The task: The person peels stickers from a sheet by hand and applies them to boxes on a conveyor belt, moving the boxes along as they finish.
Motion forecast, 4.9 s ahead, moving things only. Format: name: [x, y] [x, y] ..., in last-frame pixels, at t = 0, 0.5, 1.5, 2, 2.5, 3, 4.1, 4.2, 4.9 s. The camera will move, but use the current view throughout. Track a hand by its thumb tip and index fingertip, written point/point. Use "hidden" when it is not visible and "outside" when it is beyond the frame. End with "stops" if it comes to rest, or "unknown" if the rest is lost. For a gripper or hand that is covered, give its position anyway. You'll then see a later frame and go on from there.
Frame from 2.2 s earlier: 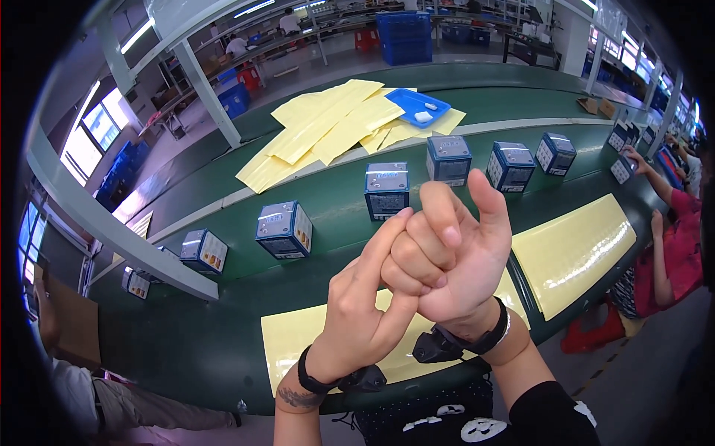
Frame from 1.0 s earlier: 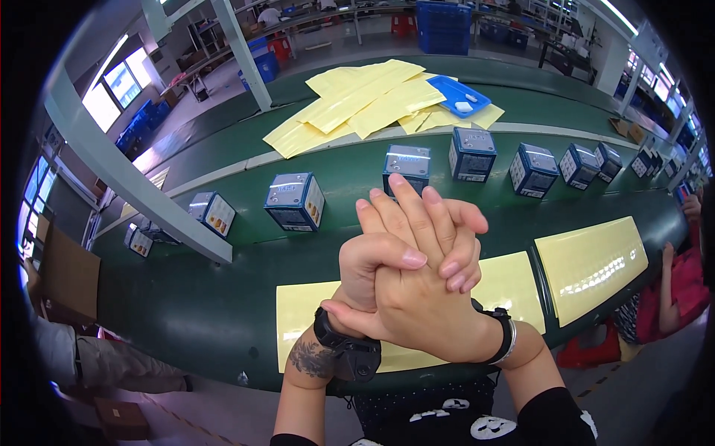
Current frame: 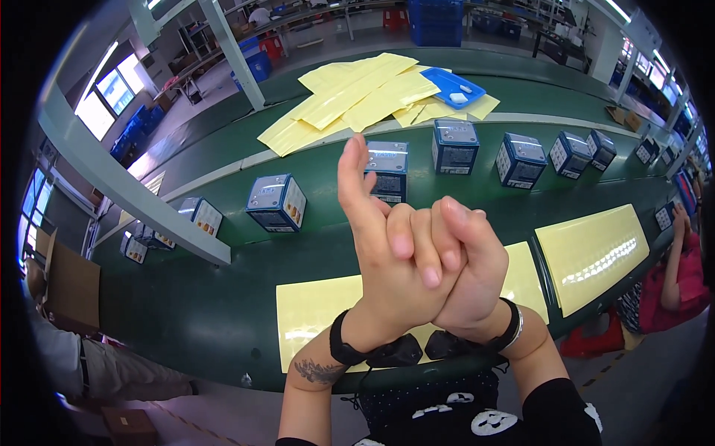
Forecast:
yellow sticker sheet: [341, 307] [341, 307] [341, 307] [418, 329] [446, 317] [459, 304] [469, 293] [470, 293] [471, 282]
left hand: [466, 219]/[377, 143] [531, 288]/[492, 180] [319, 362]/[318, 343] [324, 364]/[323, 350] [330, 368]/[328, 361] [336, 366]/[335, 360] [352, 361]/[349, 354] [354, 361]/[353, 354] [364, 342]/[358, 340]
right hand: [448, 199]/[413, 220] [430, 226]/[398, 215] [339, 362]/[329, 331] [356, 361]/[345, 341] [364, 357]/[351, 342] [373, 359]/[363, 346] [390, 354]/[376, 339] [392, 354]/[378, 339] [404, 350]/[388, 329]

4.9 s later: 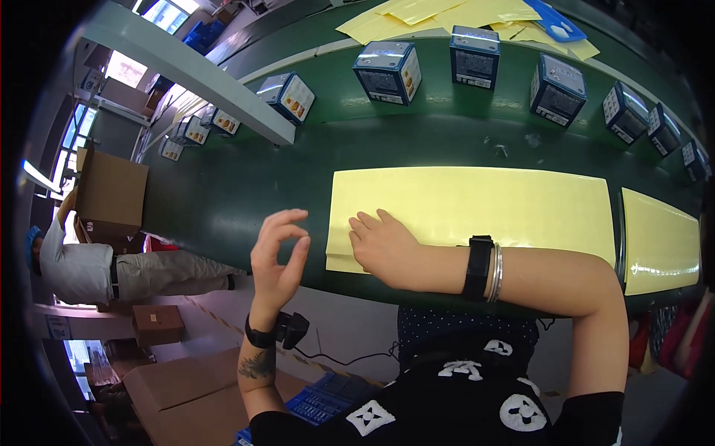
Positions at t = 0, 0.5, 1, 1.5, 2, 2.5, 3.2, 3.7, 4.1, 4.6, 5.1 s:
yellow sticker sheet: [475, 215] [490, 226] [501, 236] [496, 229] [465, 234] [454, 238] [452, 245] [451, 245] [454, 249] [455, 252] [457, 245]
left hand: [317, 239]/[309, 234] [464, 67]/[455, 56] [458, 56]/[453, 46] [451, 59]/[458, 39] [499, 299]/[513, 265] [561, 286]/[569, 267] [574, 292]/[584, 274] [582, 291]/[590, 277] [590, 287]/[596, 275] [595, 291]/[600, 283] [603, 290]/[604, 283]
right hand: [376, 266]/[367, 239] [533, 315]/[539, 279] [567, 288]/[570, 279] [555, 292]/[560, 278] [572, 293]/[586, 258] [570, 294]/[587, 248] [577, 292]/[589, 254] [583, 297]/[593, 261] [590, 299]/[597, 269] [596, 300]/[603, 269] [598, 303]/[607, 270]

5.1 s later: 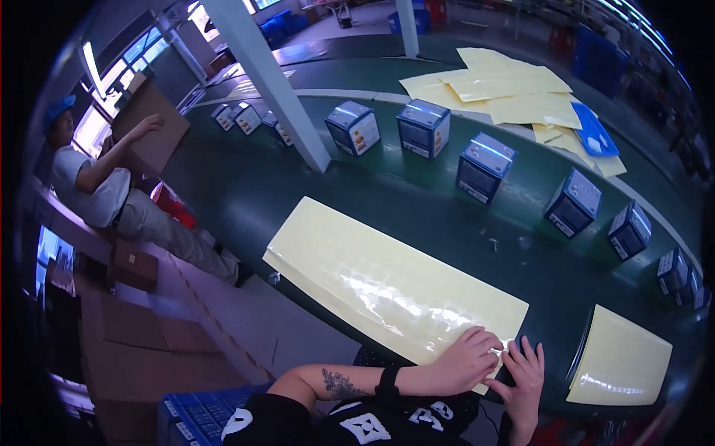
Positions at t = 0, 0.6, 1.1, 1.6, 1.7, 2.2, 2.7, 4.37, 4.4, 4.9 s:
yellow sticker sheet: [385, 292] [417, 294] [417, 294] [417, 294] [417, 294] [417, 294] [417, 299] [482, 323] [482, 323] [495, 325]
left hand: [488, 371]/[490, 363] [464, 231]/[465, 219] [467, 171]/[467, 160] [465, 161]/[465, 151] [466, 161]/[467, 151] [461, 158]/[471, 150] [514, 295]/[536, 277] [556, 190]/[558, 182] [557, 189]/[560, 181] [567, 220]/[581, 204]
right hand: [481, 383]/[502, 353] [493, 376]/[517, 347] [497, 377]/[521, 348] [506, 376]/[528, 348] [506, 377]/[529, 350] [520, 377]/[543, 350] [514, 375]/[533, 351] [525, 387]/[551, 358] [526, 387]/[551, 358] [538, 383]/[561, 356]

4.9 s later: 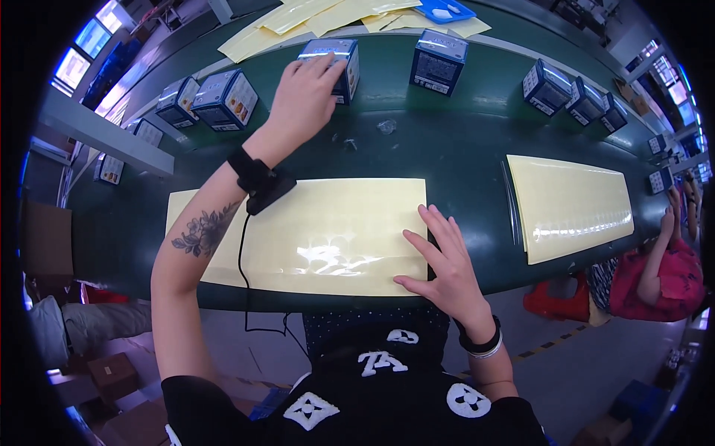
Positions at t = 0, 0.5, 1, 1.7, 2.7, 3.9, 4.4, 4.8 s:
yellow sticker sheet: [299, 236] [307, 236] [319, 238] [337, 230] [352, 228] [368, 227] [376, 219] [395, 219]
left hand: [336, 95]/[343, 71] [391, 269]/[393, 253] [403, 266]/[407, 256] [434, 125]/[436, 110] [434, 63]/[441, 46] [449, 257]/[452, 244] [476, 237]/[476, 228] [554, 112]/[551, 100]
right hand: [397, 274]/[408, 234] [407, 269]/[414, 245] [421, 263]/[427, 245] [435, 259]/[443, 236] [452, 258]/[459, 234] [464, 252]/[471, 236] [476, 245]/[480, 228] [479, 245]/[483, 226]

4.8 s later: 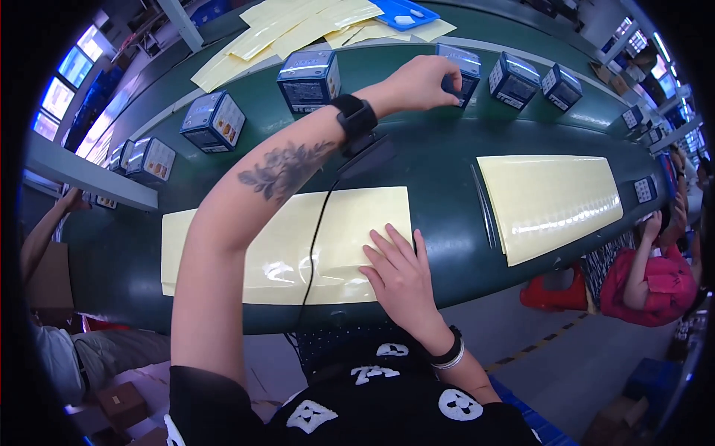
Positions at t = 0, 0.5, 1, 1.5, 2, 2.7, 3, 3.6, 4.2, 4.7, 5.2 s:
yellow sticker sheet: [290, 248] [290, 248] [290, 248] [316, 244] [319, 243] [329, 241] [333, 251] [347, 258] [375, 240] [404, 240] [404, 240]
left hand: [453, 104]/[448, 90] [458, 82]/[457, 72] [452, 80]/[457, 68] [384, 232]/[408, 190] [361, 282]/[366, 252] [389, 280]/[390, 243] [394, 286]/[397, 251] [406, 282]/[411, 274] [456, 242]/[457, 231] [507, 86]/[505, 76] [508, 83]/[507, 77]

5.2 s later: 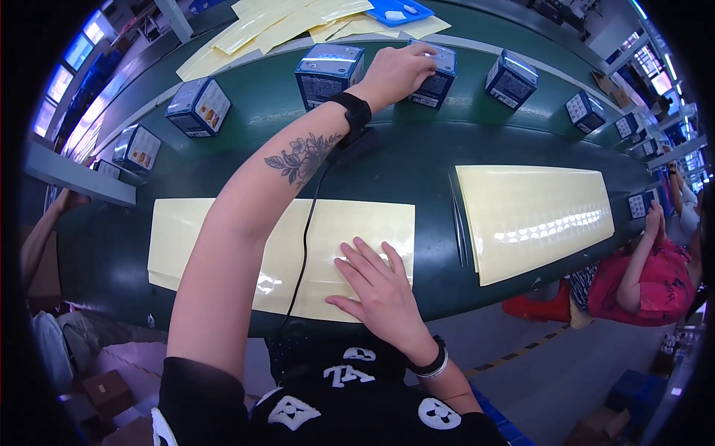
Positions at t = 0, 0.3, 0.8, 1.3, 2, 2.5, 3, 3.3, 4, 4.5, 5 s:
yellow sticker sheet: [284, 258] [284, 258] [288, 245] [298, 239] [317, 249] [328, 246] [337, 247] [351, 251] [368, 244] stops
left hand: [431, 74]/[430, 68] [423, 82]/[433, 65] [321, 283]/[326, 268] [337, 276]/[341, 266] [344, 284]/[352, 276] [356, 275]/[358, 269] [369, 281]/[372, 276] [437, 226]/[441, 213] [500, 77]/[501, 69] [493, 84]/[508, 67] [384, 268]/[390, 245]

